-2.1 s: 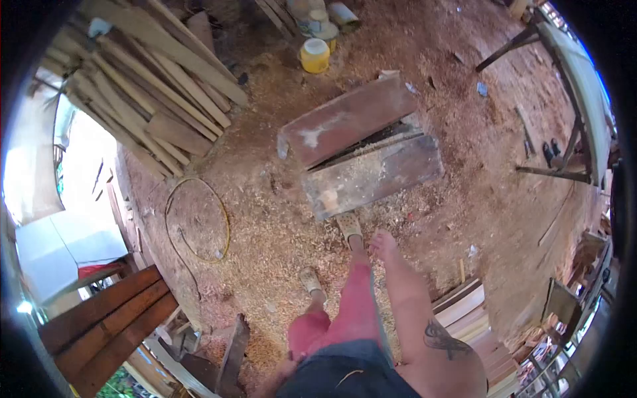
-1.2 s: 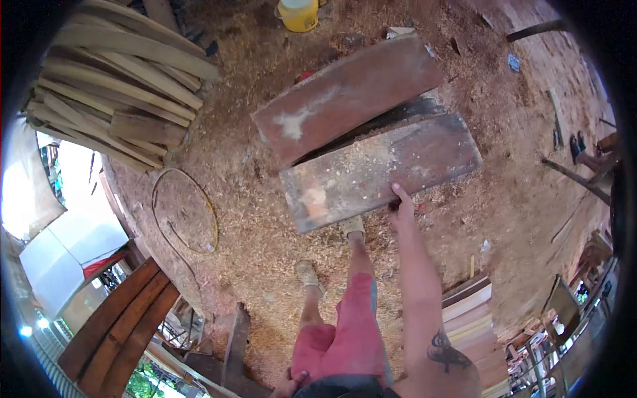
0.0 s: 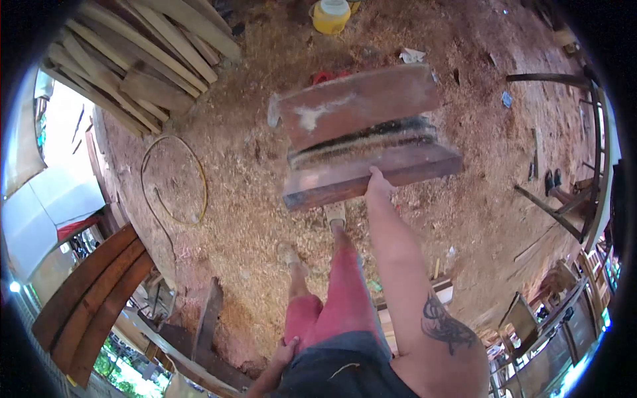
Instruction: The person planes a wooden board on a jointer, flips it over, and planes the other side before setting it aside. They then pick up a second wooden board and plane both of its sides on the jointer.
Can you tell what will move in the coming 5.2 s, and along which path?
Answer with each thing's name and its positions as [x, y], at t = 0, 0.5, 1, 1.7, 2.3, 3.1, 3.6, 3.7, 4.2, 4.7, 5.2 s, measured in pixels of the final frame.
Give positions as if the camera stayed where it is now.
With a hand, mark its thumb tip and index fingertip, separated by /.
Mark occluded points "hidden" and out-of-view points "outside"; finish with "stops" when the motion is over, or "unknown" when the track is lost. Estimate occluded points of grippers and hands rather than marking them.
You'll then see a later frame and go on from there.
thick reddish-brown wooden board: [373, 174] [362, 193] [236, 349] outside outside outside [177, 390] [179, 388] [177, 380] [176, 373] [170, 366]
left hand: [297, 340]/[288, 339] [289, 334]/[282, 333] [207, 339]/[223, 322] outside outside outside [206, 393]/[203, 387] [208, 392]/[205, 386] [216, 387]/[220, 378] [205, 372]/[205, 371] [201, 366]/[205, 363]
right hand: [370, 170]/[394, 194] [372, 182]/[377, 189] [314, 288]/[309, 276] [179, 361]/[178, 357] [148, 370]/[152, 365] [164, 384]/[168, 378] [157, 367]/[153, 373] [158, 366]/[154, 371] [160, 369]/[154, 367] [157, 361]/[155, 353] [142, 349]/[140, 343]

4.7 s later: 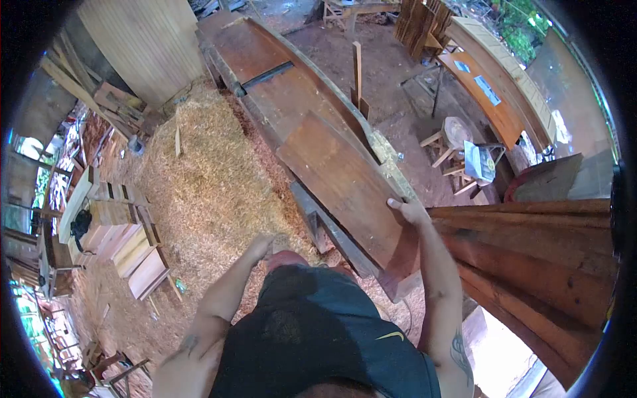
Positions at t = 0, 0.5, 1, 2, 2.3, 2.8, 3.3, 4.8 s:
thick reddish-brown wooden board: [343, 189] [356, 195] [365, 195] [343, 144] [326, 128] [311, 106] [305, 102] [280, 72]
left hand: [274, 237]/[273, 244] [285, 241]/[281, 241] [339, 193]/[333, 175] [342, 122]/[324, 107] [328, 106]/[310, 91] [311, 86]/[294, 75] [306, 82]/[291, 72] [277, 53]/[264, 47]
right hand: [390, 201]/[398, 197] [417, 228]/[422, 231] [410, 261]/[404, 269] [391, 213]/[387, 231] [376, 198]/[374, 216] [359, 164]/[356, 184] [353, 154]/[351, 172] [284, 103]/[291, 89]

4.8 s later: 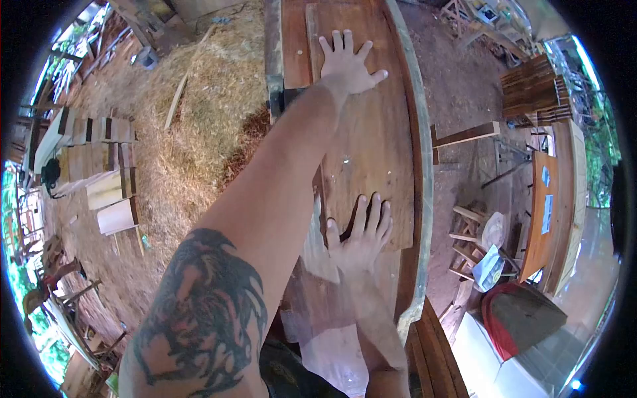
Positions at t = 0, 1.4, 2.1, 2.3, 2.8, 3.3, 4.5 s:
thick reddish-brown wooden board: [366, 127] [298, 11] [290, 6] outside [248, 2] [241, 199] [352, 323]
left hand: [383, 69]/[366, 36] [287, 202]/[271, 194] [289, 204]/[272, 192] [289, 205]/[272, 194] [285, 202]/[271, 192] [209, 201]/[219, 186] [349, 329]/[341, 303]
right hand: [334, 221]/[365, 196] [253, 27]/[292, 10] [248, 38]/[261, 9] [233, 18]/outside [252, 44]/[307, 7] [284, 351]/[319, 324] [324, 387]/[343, 384]

